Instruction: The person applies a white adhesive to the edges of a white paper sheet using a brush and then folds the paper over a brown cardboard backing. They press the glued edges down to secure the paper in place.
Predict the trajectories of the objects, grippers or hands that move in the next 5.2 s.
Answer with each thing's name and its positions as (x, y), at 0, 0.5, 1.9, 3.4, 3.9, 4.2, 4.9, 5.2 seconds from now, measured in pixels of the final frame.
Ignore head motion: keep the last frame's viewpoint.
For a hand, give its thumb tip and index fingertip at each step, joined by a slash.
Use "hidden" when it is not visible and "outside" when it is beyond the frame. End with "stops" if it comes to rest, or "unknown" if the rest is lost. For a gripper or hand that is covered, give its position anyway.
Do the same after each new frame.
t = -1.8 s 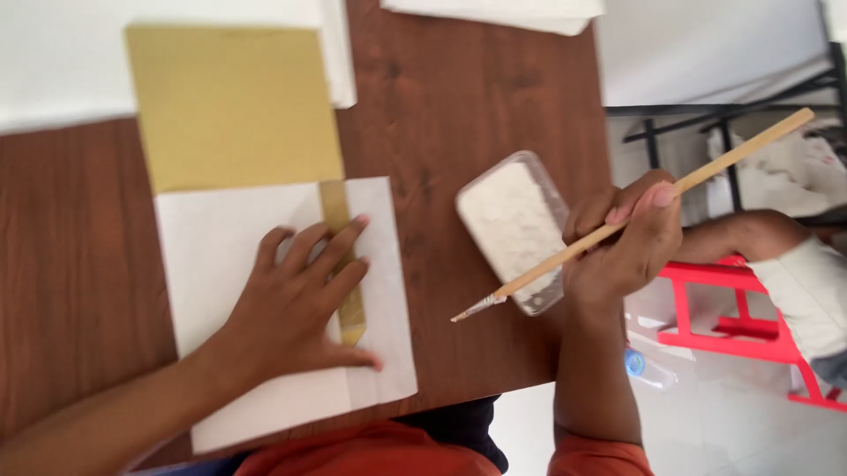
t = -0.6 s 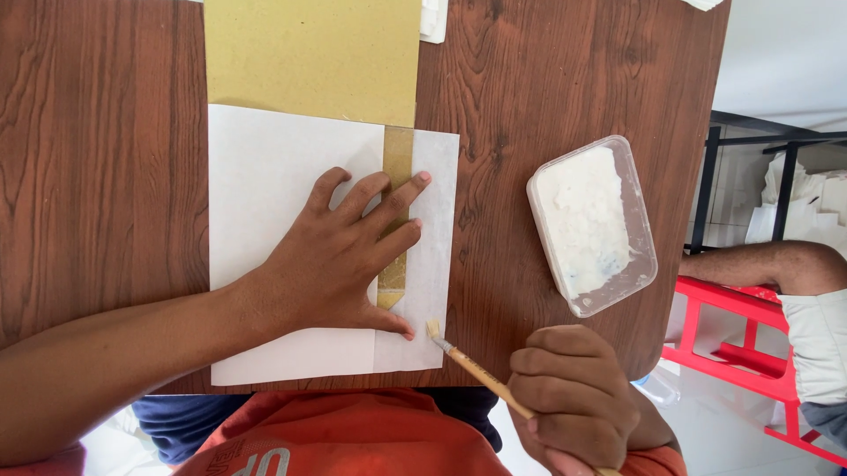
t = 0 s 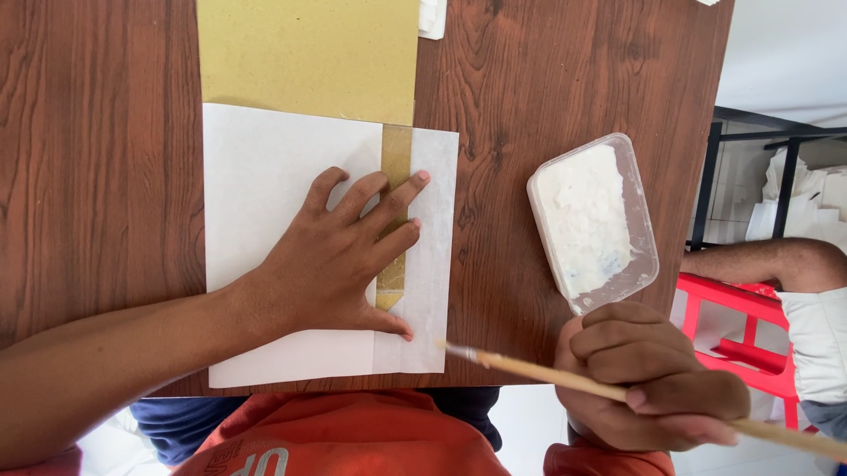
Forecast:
wooden-handled glue brush: (635, 397) (613, 401) (631, 374) (627, 201) (615, 201) stops
left hand: (420, 346)/(396, 232) (416, 344)/(400, 231) (418, 343)/(403, 228) (413, 291)/(415, 231) (312, 269)/(333, 184) (317, 274)/(340, 184) (322, 285)/(349, 184) (323, 288)/(350, 185)
right hand: (719, 444)/(664, 391) (580, 401)/(555, 395) (600, 368)/(561, 352) (669, 138)/(649, 195) (500, 339)/(493, 337) (436, 317)/(462, 273) (423, 329)/(425, 284) (443, 315)/(447, 289)

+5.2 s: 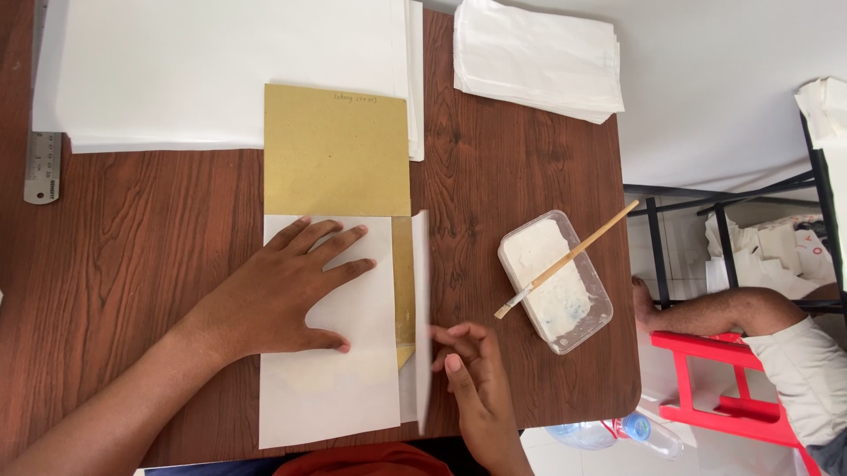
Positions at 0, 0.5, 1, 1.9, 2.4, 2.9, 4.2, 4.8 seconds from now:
white paper sheet: (340, 325) (344, 324) (345, 326) (349, 328) (349, 327) (351, 323) (355, 316) (356, 316)
left hand: (350, 349)/(370, 264) (356, 366)/(378, 261) (357, 371)/(380, 260) (358, 368)/(381, 259) (359, 369)/(372, 248) (372, 369)/(385, 249) (379, 378)/(393, 243) (380, 375)/(393, 244)
right hand: (452, 355)/(452, 337) (426, 301)/(413, 290) (403, 257)/(403, 245) (398, 268)/(399, 233) (396, 266)/(393, 229) (421, 347)/(420, 311) (417, 406)/(415, 408) (407, 403)/(407, 410)

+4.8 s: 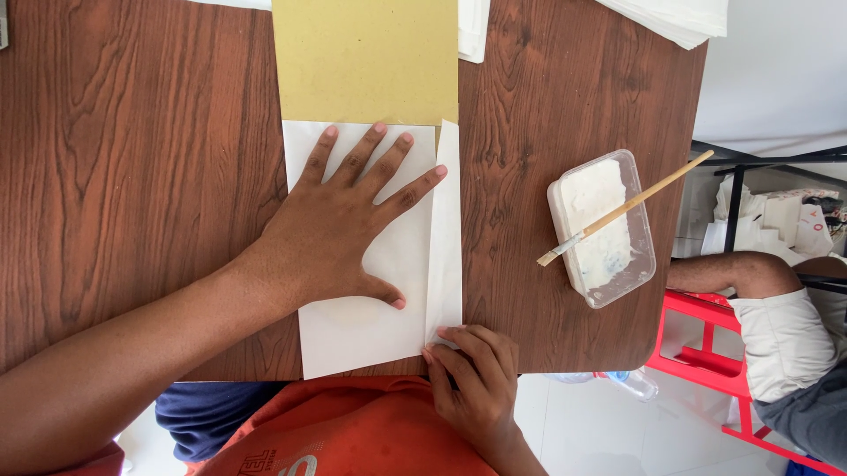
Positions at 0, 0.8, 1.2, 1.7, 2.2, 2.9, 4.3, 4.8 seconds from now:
left hand: (403, 311)/(441, 169) (404, 313)/(444, 167) (403, 281)/(402, 145) (407, 287)/(405, 156) (406, 289)/(405, 155) (421, 272)/(421, 160) (421, 195)/(406, 133) (411, 186)/(403, 134)
right hand: (433, 344)/(433, 351) (464, 358)/(460, 342) (442, 237)/(471, 170) (409, 241)/(432, 164) (406, 225)/(419, 152) (424, 290)/(446, 277) (450, 350)/(448, 355) (440, 349)/(448, 356)

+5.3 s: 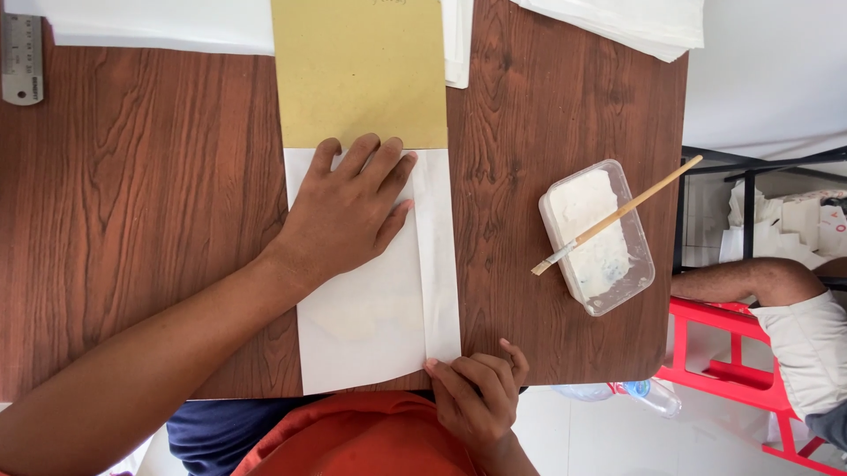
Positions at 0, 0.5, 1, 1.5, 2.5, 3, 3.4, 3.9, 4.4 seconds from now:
left hand: (406, 199)/(403, 156) (405, 194)/(404, 154) (398, 176)/(404, 160) (399, 187)/(405, 162) (399, 180)/(407, 155) (402, 182)/(407, 160) (398, 186)/(421, 164) stops
right hand: (432, 357)/(433, 366) (433, 357)/(431, 365) (460, 308)/(452, 257) (397, 249)/(416, 170) (415, 461)/(421, 374) (445, 439)/(441, 378) (408, 321)/(433, 241) (387, 430)/(410, 324) outside/(419, 383)

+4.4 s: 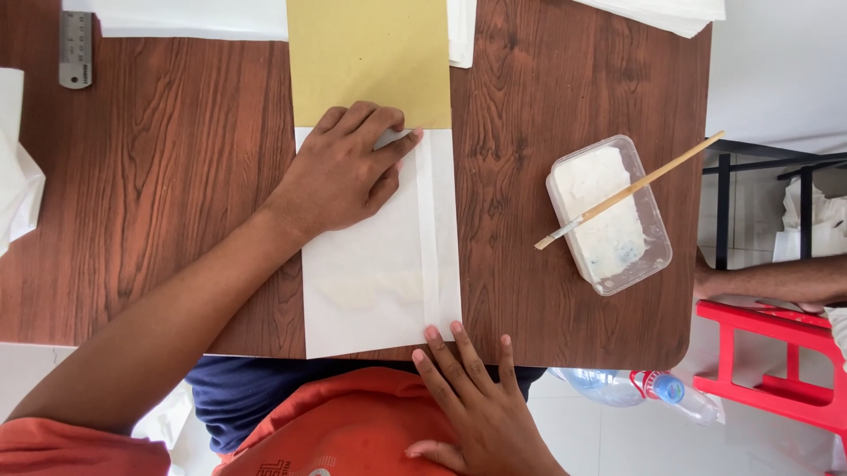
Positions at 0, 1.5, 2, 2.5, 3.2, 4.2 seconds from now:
white paper sheet: (379, 238) (370, 243) (367, 248) (367, 252) (368, 239) (369, 232)
left hand: (396, 161)/(414, 135) (294, 332)/(351, 290) (303, 295)/(357, 228) (343, 304)/(370, 257) (361, 217)/(362, 221) (350, 207)/(351, 196)
right hand: (400, 452)/(416, 352) (493, 315)/(485, 308) (428, 307)/(421, 280) (413, 280)/(418, 285) (383, 222)/(383, 229) (386, 207)/(390, 208)

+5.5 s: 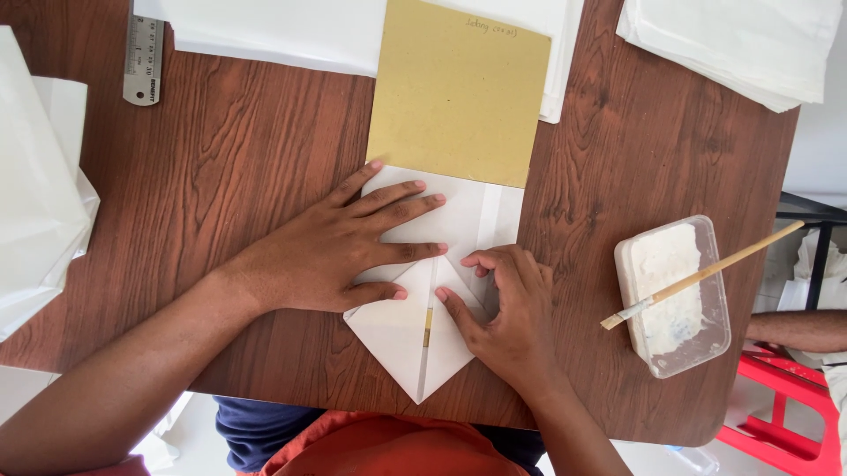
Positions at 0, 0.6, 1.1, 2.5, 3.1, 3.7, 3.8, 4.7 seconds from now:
wooden-handled glue brush: (703, 274) (703, 274) (703, 274) outside outside outside outside outside
white paper sheet: (433, 279) (436, 256) stops
left hand: (407, 296)/(444, 251) (404, 292)/(438, 255) (403, 297)/(442, 255) (382, 222)/(408, 233) (375, 227)/(402, 231) (405, 242)/(435, 231) (403, 243)/(435, 231) (414, 300)/(458, 243)
right hand: (439, 291)/(465, 268) (443, 285)/(466, 267) (497, 290)/(495, 279) outside outside outside outside outside

